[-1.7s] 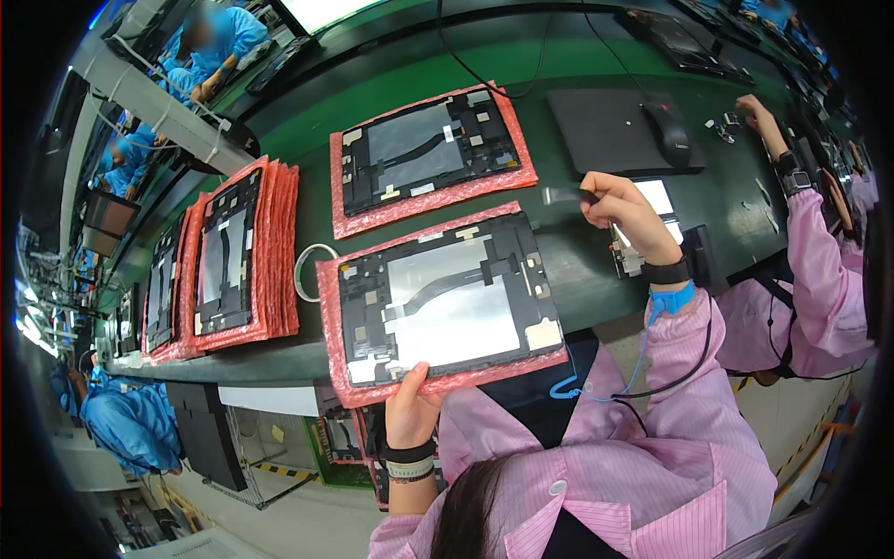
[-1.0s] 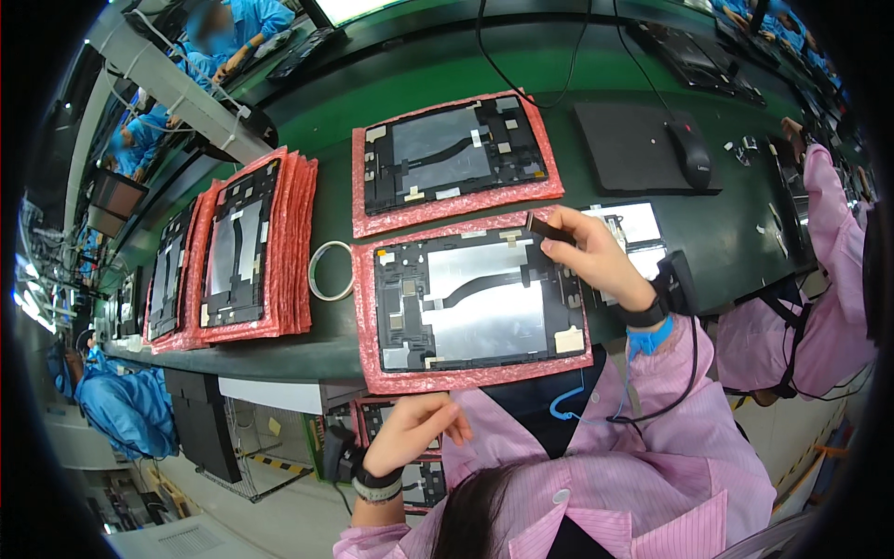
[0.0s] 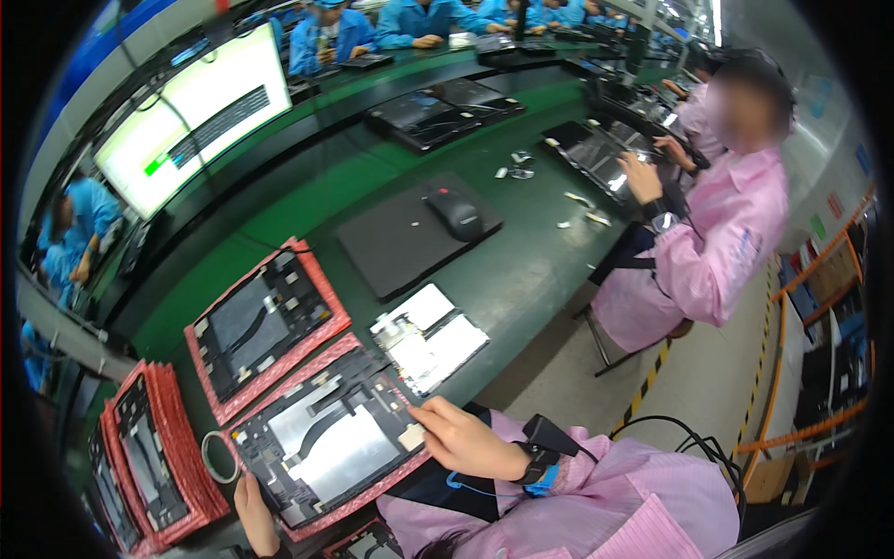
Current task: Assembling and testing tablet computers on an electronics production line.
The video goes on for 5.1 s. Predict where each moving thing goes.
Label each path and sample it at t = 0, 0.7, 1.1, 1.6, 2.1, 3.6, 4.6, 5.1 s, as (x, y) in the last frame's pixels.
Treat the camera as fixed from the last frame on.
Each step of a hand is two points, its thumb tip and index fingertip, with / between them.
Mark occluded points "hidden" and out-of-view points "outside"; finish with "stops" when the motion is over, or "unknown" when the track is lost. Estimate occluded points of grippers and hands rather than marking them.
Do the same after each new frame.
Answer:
black test ribbon cable: (363, 375) (363, 375) (363, 375) (363, 375) (351, 386) (343, 382) (379, 384) (379, 394)
left hand: (248, 474)/(257, 475) (259, 483)/(267, 493) (257, 483)/(262, 486) (279, 486)/(268, 481) (314, 466)/(299, 461) (338, 450)/(335, 428) (345, 404)/(341, 406) (347, 404)/(340, 408)
right hand: (428, 434)/(412, 408) (450, 430)/(434, 411) (452, 426)/(445, 417) (422, 410)/(414, 402) (346, 395)/(329, 384) (342, 378)/(330, 374) (353, 375)/(345, 377) (351, 384)/(344, 385)

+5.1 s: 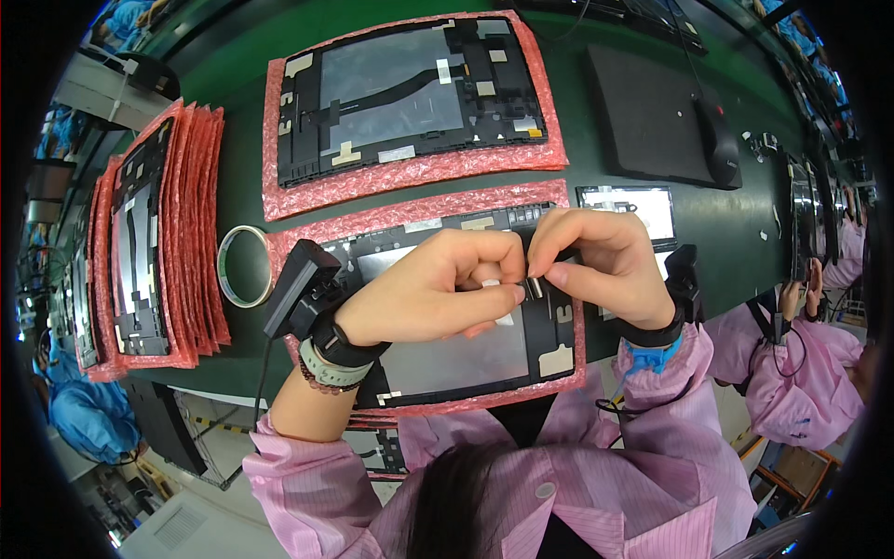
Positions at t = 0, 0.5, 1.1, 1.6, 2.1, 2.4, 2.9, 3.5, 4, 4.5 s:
black test ribbon cable: (539, 284) (557, 266) (544, 277) (543, 279) (553, 269) (554, 270) (556, 268) (558, 266) (556, 269) hidden

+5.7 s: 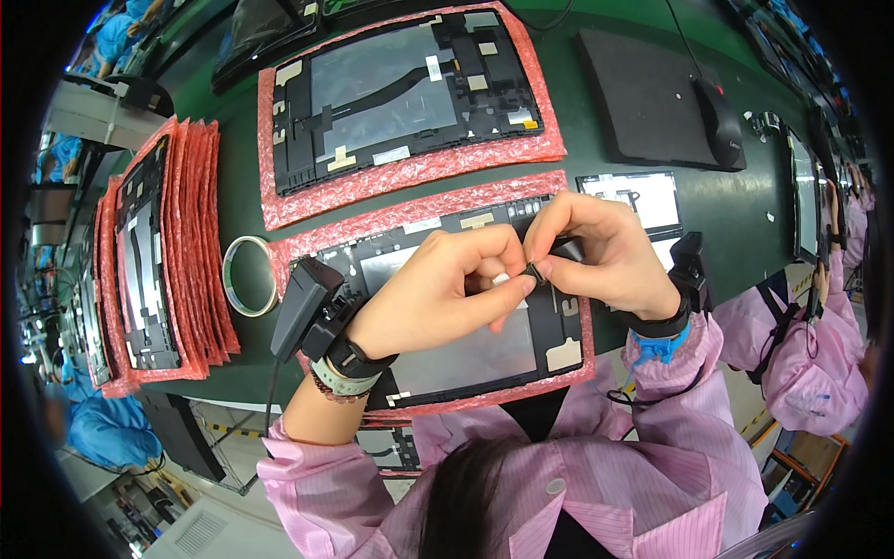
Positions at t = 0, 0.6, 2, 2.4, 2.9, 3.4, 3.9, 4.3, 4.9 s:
tablet display panel: (458, 335) (458, 335) (458, 335) (458, 335) (458, 335) (431, 327) (366, 321) (544, 22) (471, 35)
pink bubble wrap sleeve: (441, 310) (441, 310) (441, 310) (441, 310) (441, 310) (441, 310) (431, 317) (441, 309) (402, 404)
clear protective film: hidden hidden hidden hidden hidden hidden hidden (546, 23) (471, 35)
left hand: (525, 286)/(509, 286) (520, 285)/(504, 289) (496, 304)/(507, 264) (417, 238)/(429, 196) (263, 350)/(271, 336) (355, 399)/(328, 373) (375, 396)/(355, 365) (405, 381)/(412, 349) (406, 414)/(378, 278)
right hand: (542, 269)/(540, 258) (539, 269)/(540, 259) (665, 263)/(662, 229) (646, 267)/(642, 228) (652, 274)/(659, 236) (496, 367)/(447, 346) (524, 344)/(477, 311) (704, 42)/(643, 14) (640, 46)/(557, 29)

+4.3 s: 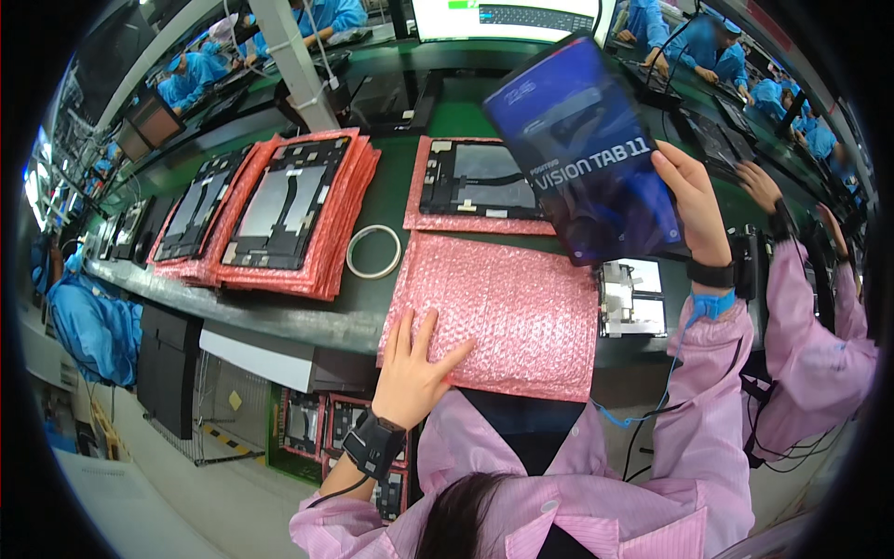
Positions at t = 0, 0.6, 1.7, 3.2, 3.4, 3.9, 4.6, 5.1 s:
tablet display panel: (587, 154) (554, 156) (540, 177) (528, 191) (527, 189) (530, 191) (529, 190) (542, 185)
pink bubble wrap sleeve: (496, 316) (499, 297) stops
clear protective film: (587, 154) (555, 155) (540, 178) (528, 191) (527, 188) (530, 187) (547, 169) (595, 201)
left hand: (447, 374)/(468, 338) (505, 284)/(506, 228) (486, 208)/(477, 149) (453, 176)/(512, 186) (450, 172)/(512, 187) (438, 179)/(505, 192) (449, 181)/(510, 192) (447, 193)/(499, 197)
right hand: (651, 158)/(629, 150) (630, 168)/(592, 158) (616, 199)/(585, 188) (501, 306)/(496, 277) (492, 309)/(489, 286) (492, 299)/(495, 285) (620, 249)/(625, 244) (678, 314)/(672, 316)

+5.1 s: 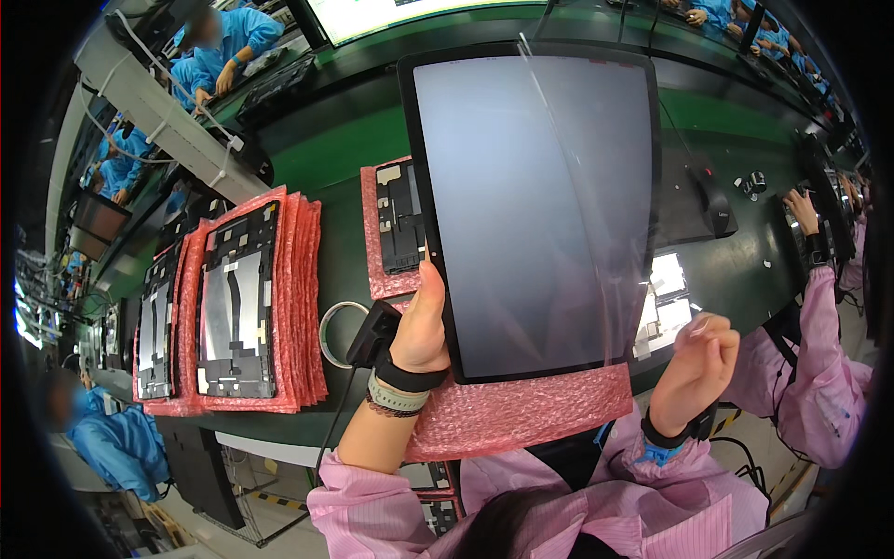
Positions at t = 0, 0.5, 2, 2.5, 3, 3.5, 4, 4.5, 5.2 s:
tablet display panel: (534, 217) (536, 223) (538, 243) (543, 245) (538, 247) (557, 248) (571, 287) (575, 310) (564, 278)
clear protective film: (601, 210) (604, 216) (543, 237) (544, 241) (538, 244) (562, 254) (582, 295) (582, 317) (599, 285)
left hand: (413, 264)/(480, 241) (421, 245)/(491, 236) (438, 233)/(506, 232) (438, 238)/(507, 239) (447, 236)/(509, 230) (430, 239)/(508, 233) (420, 236)/(492, 233) (449, 237)/(517, 240) (437, 236)/(506, 229)
right hand: (716, 339)/(709, 342) (733, 327)/(725, 318) (627, 329)/(631, 287) (642, 308)/(647, 289) (535, 404)/(540, 356) (565, 394)/(578, 384) (590, 458)/(614, 426) (635, 428)/(649, 393) (666, 363)/(673, 338)

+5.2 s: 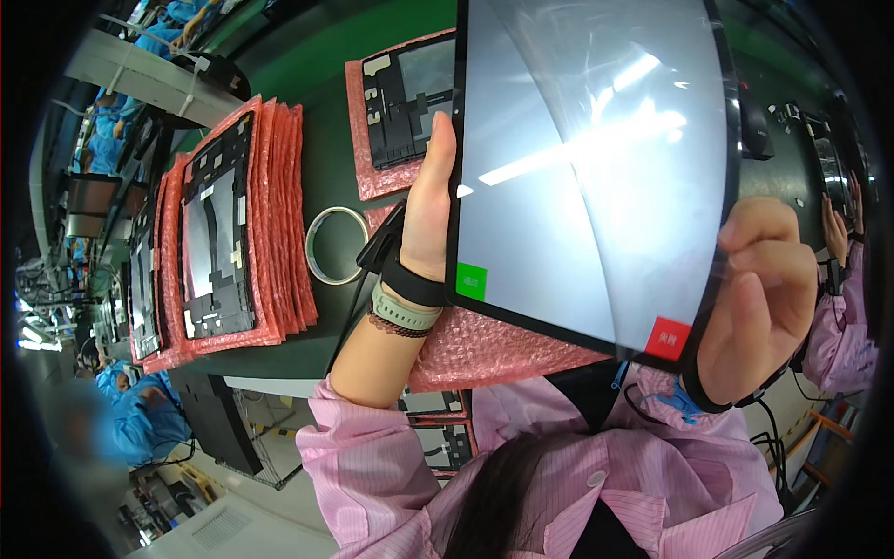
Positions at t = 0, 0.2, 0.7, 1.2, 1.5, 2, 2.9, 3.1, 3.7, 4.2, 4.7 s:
tablet display panel: (592, 168) (570, 130) (554, 123) (547, 118) (545, 110) (535, 107) (546, 109) (562, 117) (584, 151) (573, 148) (554, 126)
clear protective film: (645, 168) (620, 117) (600, 114) (600, 119) (587, 113) (555, 113) (554, 98) (532, 105) (533, 124) (530, 133) (538, 120)
left hand: (431, 117)/(516, 106) (445, 118)/(505, 96) (462, 132)/(484, 102) (428, 135)/(494, 119) (437, 132)/(495, 115) (426, 132)/(485, 111) (425, 129)/(486, 108) (423, 135)/(491, 118) (451, 137)/(516, 138) (452, 136)/(505, 127) (453, 134)/(480, 95)
right hand: (732, 285)/(741, 252) (762, 240)/(769, 223) (645, 306)/(643, 271) (610, 299)/(611, 283) (637, 256)/(671, 235) (663, 219)/(693, 204) (591, 283)/(600, 229) (536, 344)/(527, 313) (524, 386)/(515, 357) (517, 382)/(519, 371) (554, 375)/(541, 366)

